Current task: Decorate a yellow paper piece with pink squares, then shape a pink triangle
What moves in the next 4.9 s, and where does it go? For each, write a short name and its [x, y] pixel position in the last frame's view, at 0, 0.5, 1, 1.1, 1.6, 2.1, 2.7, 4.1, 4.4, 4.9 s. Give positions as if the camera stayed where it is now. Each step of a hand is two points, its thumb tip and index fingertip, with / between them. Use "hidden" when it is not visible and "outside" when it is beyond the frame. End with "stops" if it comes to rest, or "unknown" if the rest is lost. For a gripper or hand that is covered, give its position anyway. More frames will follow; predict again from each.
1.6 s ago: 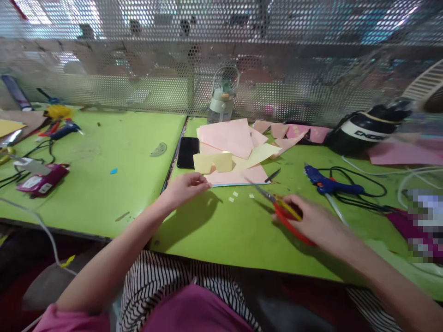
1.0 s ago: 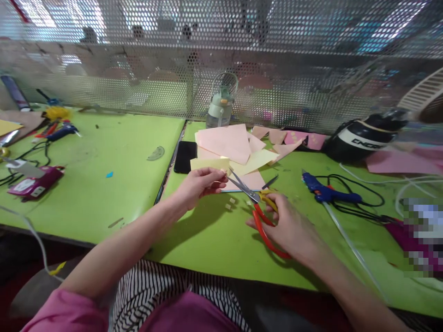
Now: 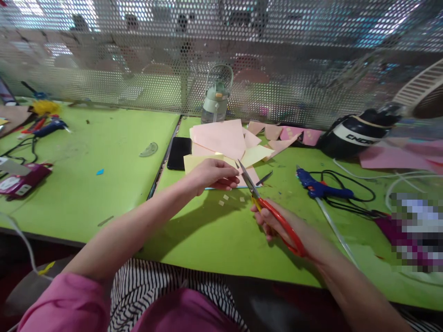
scissors with red and yellow handles: [260, 201] [261, 203] [260, 200] [260, 200] [264, 197] [264, 197] [261, 202] [261, 189] stops
small pink paper piece: [239, 173] [238, 173] [238, 171] [238, 172] hidden hidden hidden [234, 197] stops
left hand: [240, 172]/[237, 174] [244, 174]/[236, 175] [241, 172]/[236, 175] [241, 171]/[237, 175] [243, 171]/[241, 172] [241, 172]/[240, 174] [238, 178]/[238, 180] [235, 197]/[234, 195] [233, 196]/[235, 195] [233, 198]/[230, 196]
right hand: [257, 207]/[255, 214] [248, 212]/[254, 213] [250, 207]/[256, 215] [249, 206]/[257, 215] [249, 191]/[262, 213] [248, 191]/[258, 213] [243, 197]/[258, 219] [233, 196]/[245, 190] stops

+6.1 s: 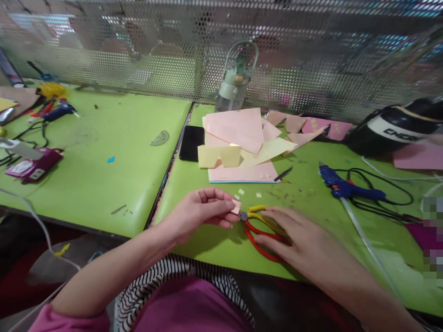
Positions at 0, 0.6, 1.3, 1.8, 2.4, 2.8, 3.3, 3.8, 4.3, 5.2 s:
scissors with red and yellow handles: [255, 226] [255, 238] stops
small pink paper piece: [236, 207] [241, 213] [241, 213] [241, 217] [241, 219] [241, 221] [242, 218] [242, 217] [243, 214] [248, 207]
left hand: [238, 203]/[234, 203] [245, 206]/[239, 209] [247, 206]/[238, 207] [244, 211]/[241, 213] [243, 218]/[240, 213] [244, 221]/[241, 211] [247, 221]/[241, 206] [251, 220]/[242, 220] [251, 229]/[243, 206] [244, 208]/[244, 208]
right hand: [254, 231]/[254, 215] [247, 214]/[249, 213] [245, 213]/[247, 211] [245, 217]/[245, 216] [248, 222]/[246, 220] [246, 219]/[250, 218] [245, 215]/[249, 223] [249, 217]/[250, 221] [247, 211]/[250, 219] [251, 211]/[254, 208]

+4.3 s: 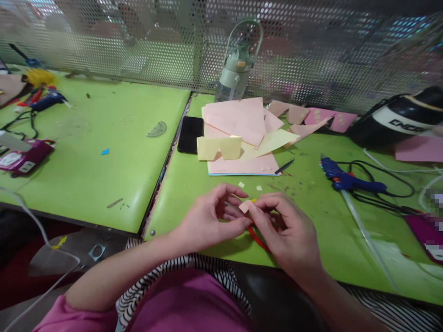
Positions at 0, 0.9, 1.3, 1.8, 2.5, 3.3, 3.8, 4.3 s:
scissors with red and yellow handles: [255, 234] [255, 234] [255, 234] [255, 234] [256, 220] [289, 211] [284, 204] [282, 195]
small pink paper piece: [244, 207] [250, 200] [253, 201] [254, 206] [247, 194] [251, 147] [258, 154] [262, 158]
left hand: [252, 222]/[245, 199] [245, 201]/[245, 201] [250, 201]/[249, 198] [249, 206]/[247, 203] [246, 193]/[242, 191] [249, 145]/[246, 143] [256, 152]/[248, 137] [262, 155]/[250, 138]
right hand: [248, 204]/[251, 212] [253, 204]/[256, 201] [254, 202]/[256, 206] [252, 211]/[251, 203] [252, 211]/[256, 205] [287, 230]/[285, 218] [274, 212]/[269, 206] [274, 202]/[269, 202]

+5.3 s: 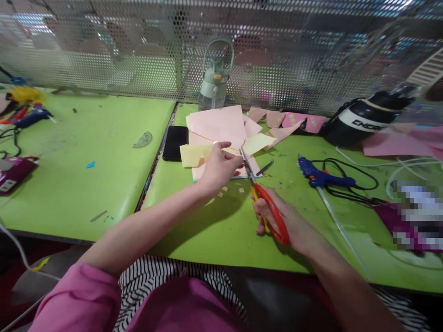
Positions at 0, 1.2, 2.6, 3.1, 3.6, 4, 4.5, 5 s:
scissors with red and yellow handles: [258, 190] [273, 202] [250, 232] stops
left hand: [243, 157]/[232, 144] [231, 164]/[231, 161] [215, 169]/[223, 170] [216, 172]/[224, 173] [219, 174]/[226, 174] [220, 175]/[228, 175] [219, 173]/[225, 174] [217, 175]/[223, 176]
right hand: [253, 198]/[253, 202] [264, 214]/[272, 210] [252, 168]/[254, 170] stops

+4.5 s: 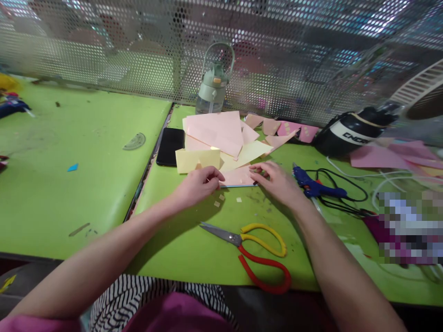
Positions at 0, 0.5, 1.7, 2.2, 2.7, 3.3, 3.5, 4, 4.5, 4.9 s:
folded yellow paper piece: [197, 160] [197, 160] [197, 160] [197, 160] [197, 160] [210, 159] [202, 161] [201, 167] [192, 194] [191, 191]
left hand: [215, 181]/[223, 182] [214, 183]/[220, 184] [212, 186]/[218, 186] [212, 186]/[217, 186] [212, 177]/[218, 178] [201, 167]/[212, 158] [180, 153]/[177, 142] [180, 164]/[173, 172] [171, 198]/[165, 202] [171, 194]/[166, 199]
right hand: [250, 174]/[249, 173] [248, 175]/[248, 176] [249, 183]/[252, 184] [247, 191]/[249, 194] [250, 185]/[248, 186] [245, 181]/[237, 178] [242, 189]/[237, 189] [317, 199]/[314, 202] [320, 193]/[305, 179] [292, 176]/[292, 176]

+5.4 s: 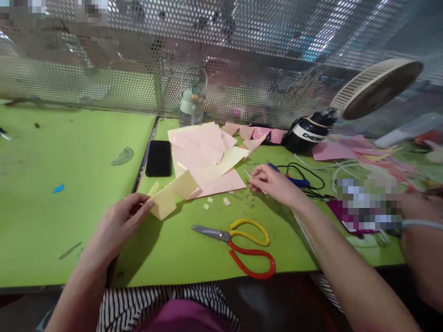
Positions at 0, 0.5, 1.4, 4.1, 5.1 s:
folded yellow paper piece: [174, 193] [174, 196] [175, 197] [188, 188] [177, 195]
blue hot glue gun: [294, 181] [294, 181] [294, 181] hidden [205, 208]
dark metal tweezers: [252, 179] [239, 191] [239, 199] [235, 194] [235, 194]
left hand: [154, 202]/[151, 207] [155, 204]/[152, 208] [157, 205]/[153, 209] [163, 196]/[164, 186] [162, 195]/[170, 182]
right hand: [248, 178]/[248, 177] [241, 194]/[237, 194] [241, 200]/[240, 203] unknown

